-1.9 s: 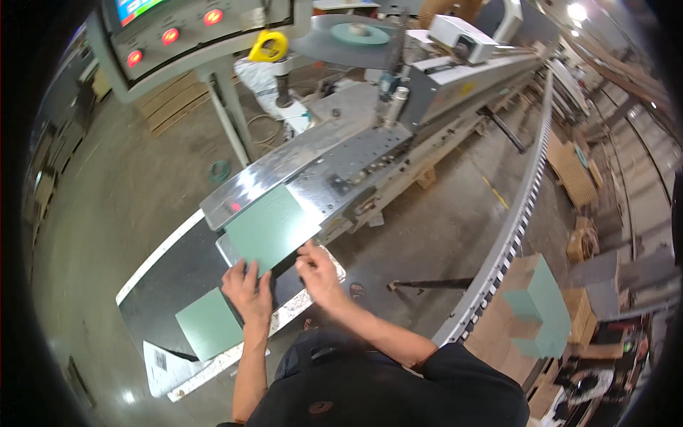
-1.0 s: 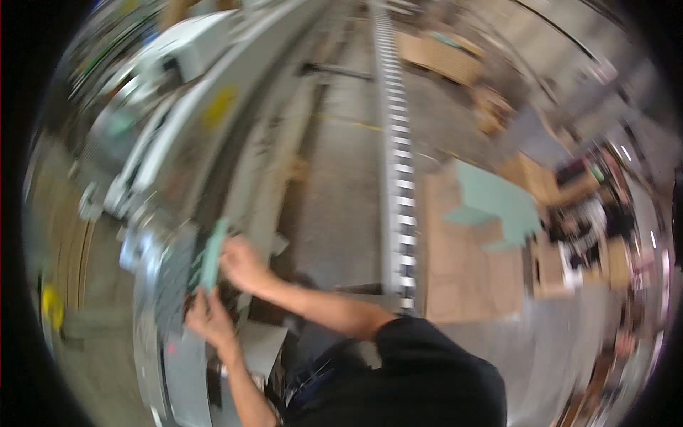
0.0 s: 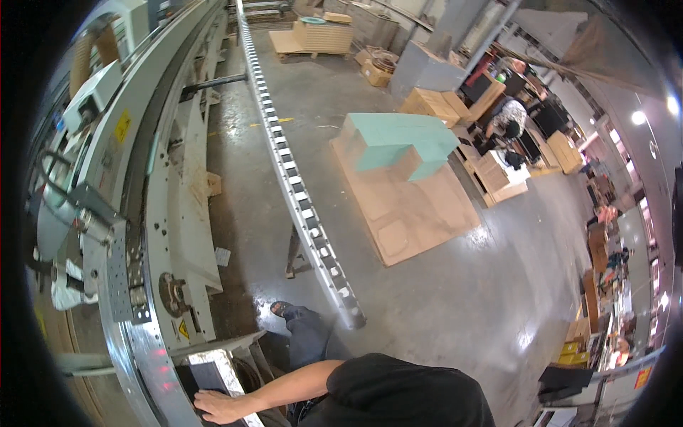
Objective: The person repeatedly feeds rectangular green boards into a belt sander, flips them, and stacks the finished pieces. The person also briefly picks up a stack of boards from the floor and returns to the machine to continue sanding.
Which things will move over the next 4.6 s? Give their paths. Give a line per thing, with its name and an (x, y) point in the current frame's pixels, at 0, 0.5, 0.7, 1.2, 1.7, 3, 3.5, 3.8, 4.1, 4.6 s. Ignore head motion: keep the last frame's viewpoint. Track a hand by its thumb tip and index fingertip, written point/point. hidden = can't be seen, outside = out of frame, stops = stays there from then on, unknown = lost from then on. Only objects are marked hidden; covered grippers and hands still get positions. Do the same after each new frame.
green rectangular board: hidden outside outside outside outside (165, 408) (138, 348) (132, 281) (137, 243) (134, 207)
left hand: outside outside outside outside outside (212, 417)/(196, 422) (186, 359)/(170, 362) (168, 298)/(154, 299) (163, 268)/(149, 267) outside
right hand: (206, 415)/(198, 406) (222, 422)/(220, 414) outside outside outside (211, 399)/(189, 377) (187, 338)/(167, 315) (169, 277)/(157, 255) (165, 245)/(156, 223) (214, 383)/(203, 382)

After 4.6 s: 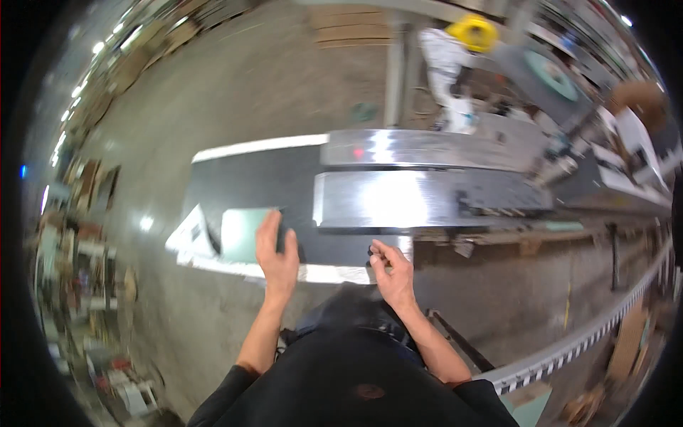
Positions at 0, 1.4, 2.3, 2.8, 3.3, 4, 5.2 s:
green rectangular board: (246, 234) (361, 199) (364, 201) (426, 201) (495, 218) (558, 220) hidden
left hand: (289, 238)/(277, 220) (329, 232)/(324, 212) (338, 237)/(332, 216) (397, 236)/(395, 214) (469, 234)/(471, 213) (455, 278)/(462, 267) outside
right hand: (375, 258)/(377, 242) (388, 235)/(402, 221) (363, 247)/(394, 231) (424, 243)/(447, 229) (494, 236)/(508, 225) (527, 238)/(542, 245) outside

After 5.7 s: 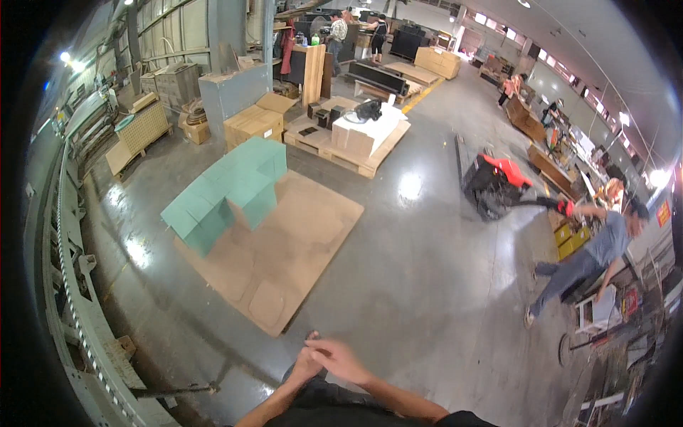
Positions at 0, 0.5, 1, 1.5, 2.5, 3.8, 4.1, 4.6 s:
stack of green boards: (258, 193) (258, 193) (258, 193) (258, 193) (262, 186) (267, 186) (269, 186) (291, 195)
left hand: (331, 353)/(330, 346) (346, 274)/(345, 274) (363, 245)/(357, 247) (341, 216)/(340, 221) (350, 204)/(350, 208) (281, 214)/(274, 217) (281, 213)/(273, 214) (303, 220)/(296, 225)
right hand: (316, 350)/(309, 339) (374, 269)/(372, 267) (387, 192)/(384, 193) (356, 202)/(352, 204) (284, 207)/(279, 202) (285, 201)/(284, 202) (288, 201)/(284, 201) (310, 208)/(307, 209)

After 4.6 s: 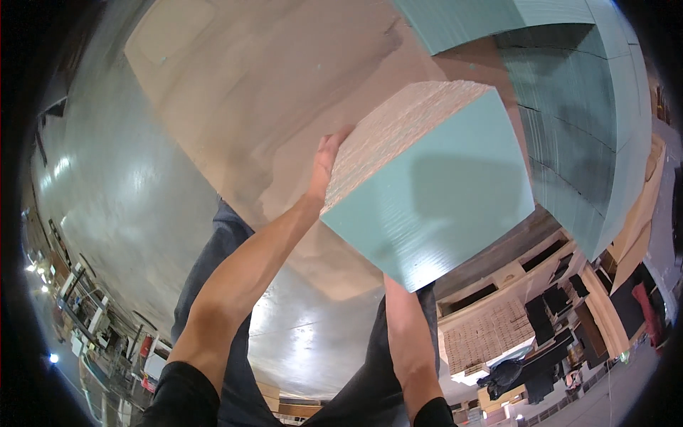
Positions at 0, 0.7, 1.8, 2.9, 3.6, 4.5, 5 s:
stack of green boards: (427, 181) (237, 264) (240, 273) (215, 364) (113, 407) hidden hidden
left hand: (358, 155)/(355, 128) (261, 223)/(252, 196) (238, 230)/(256, 217) (192, 294)/(211, 282) (113, 356)/(114, 352) unknown
right hand: (393, 194)/(401, 182) (305, 253)/(311, 239) (293, 194)/(300, 186) (296, 303)/(303, 289) (97, 366)/(117, 354) unknown

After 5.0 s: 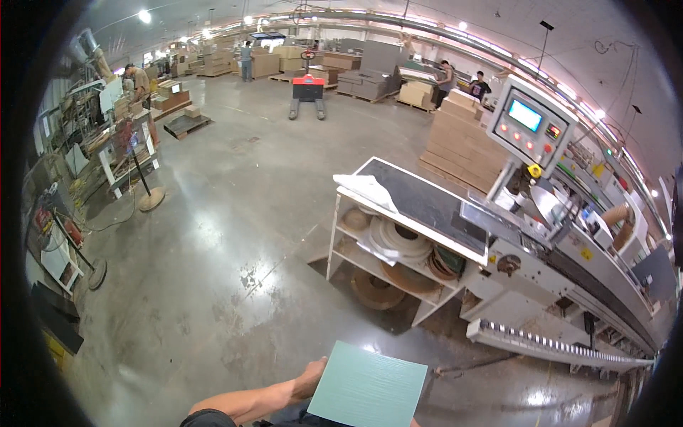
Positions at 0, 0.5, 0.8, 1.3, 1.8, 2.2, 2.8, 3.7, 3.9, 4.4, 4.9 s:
stack of green boards: (368, 386) (396, 303) (418, 258) (427, 224) (419, 215) (421, 204) (429, 180) stops
green rectangular board: hidden hidden hidden hidden hidden hidden (440, 157) (486, 226) (485, 223) (487, 223) (498, 230)
left hand: (331, 360)/(341, 368) (372, 280)/(377, 291) (400, 235)/(402, 246) (418, 195)/(416, 208) (419, 196)/(417, 208) (412, 183)/(410, 195) (423, 151)/(420, 145) (472, 228)/(474, 214) (471, 227)/(472, 218) (470, 228)/(472, 219) (480, 236)/(485, 229)
right hand: (390, 362)/(373, 368) (419, 282)/(405, 290) (430, 252)/(417, 260) (437, 224)/(425, 229) (442, 215)/(431, 220) (448, 218)/(439, 225) (449, 168)/(463, 172) (501, 243)/(501, 245) (499, 239)/(499, 242) (478, 240)/(493, 241) (484, 245)/(506, 244)

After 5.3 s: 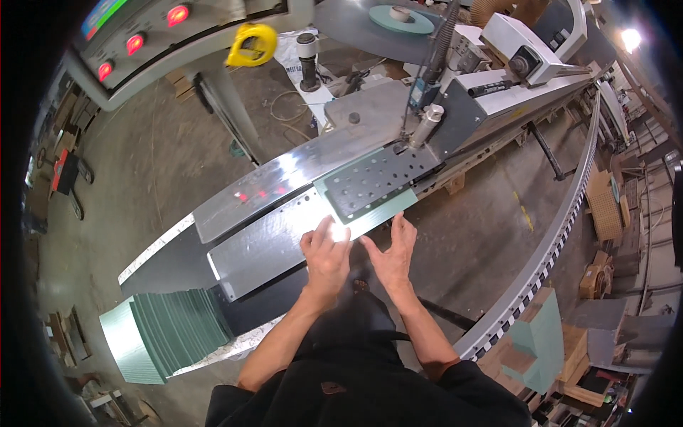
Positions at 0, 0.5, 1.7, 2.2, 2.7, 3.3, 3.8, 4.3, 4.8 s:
green rectangular board: (368, 200) (432, 185) hidden hidden hidden hidden hidden hidden hidden
green rectangular board: (127, 343) (127, 343) (142, 317) (148, 340) (279, 242) (273, 236) (278, 234) (334, 211) (411, 192)
left hand: (349, 244)/(348, 230) (410, 210)/(411, 196) (146, 381)/(140, 376) (165, 408)/(153, 402) (264, 298)/(254, 286) (263, 289)/(251, 277) (265, 287)/(254, 273) (322, 257)/(314, 241) (394, 216)/(391, 200)
right hand: (364, 239)/(401, 209) (419, 203)/(450, 180) (172, 356)/(166, 326) (191, 350)/(181, 323) (324, 252)/(324, 242) (313, 274)/(320, 253) (296, 283)/(308, 259) (356, 251)/(365, 230) (423, 206)/(432, 188)

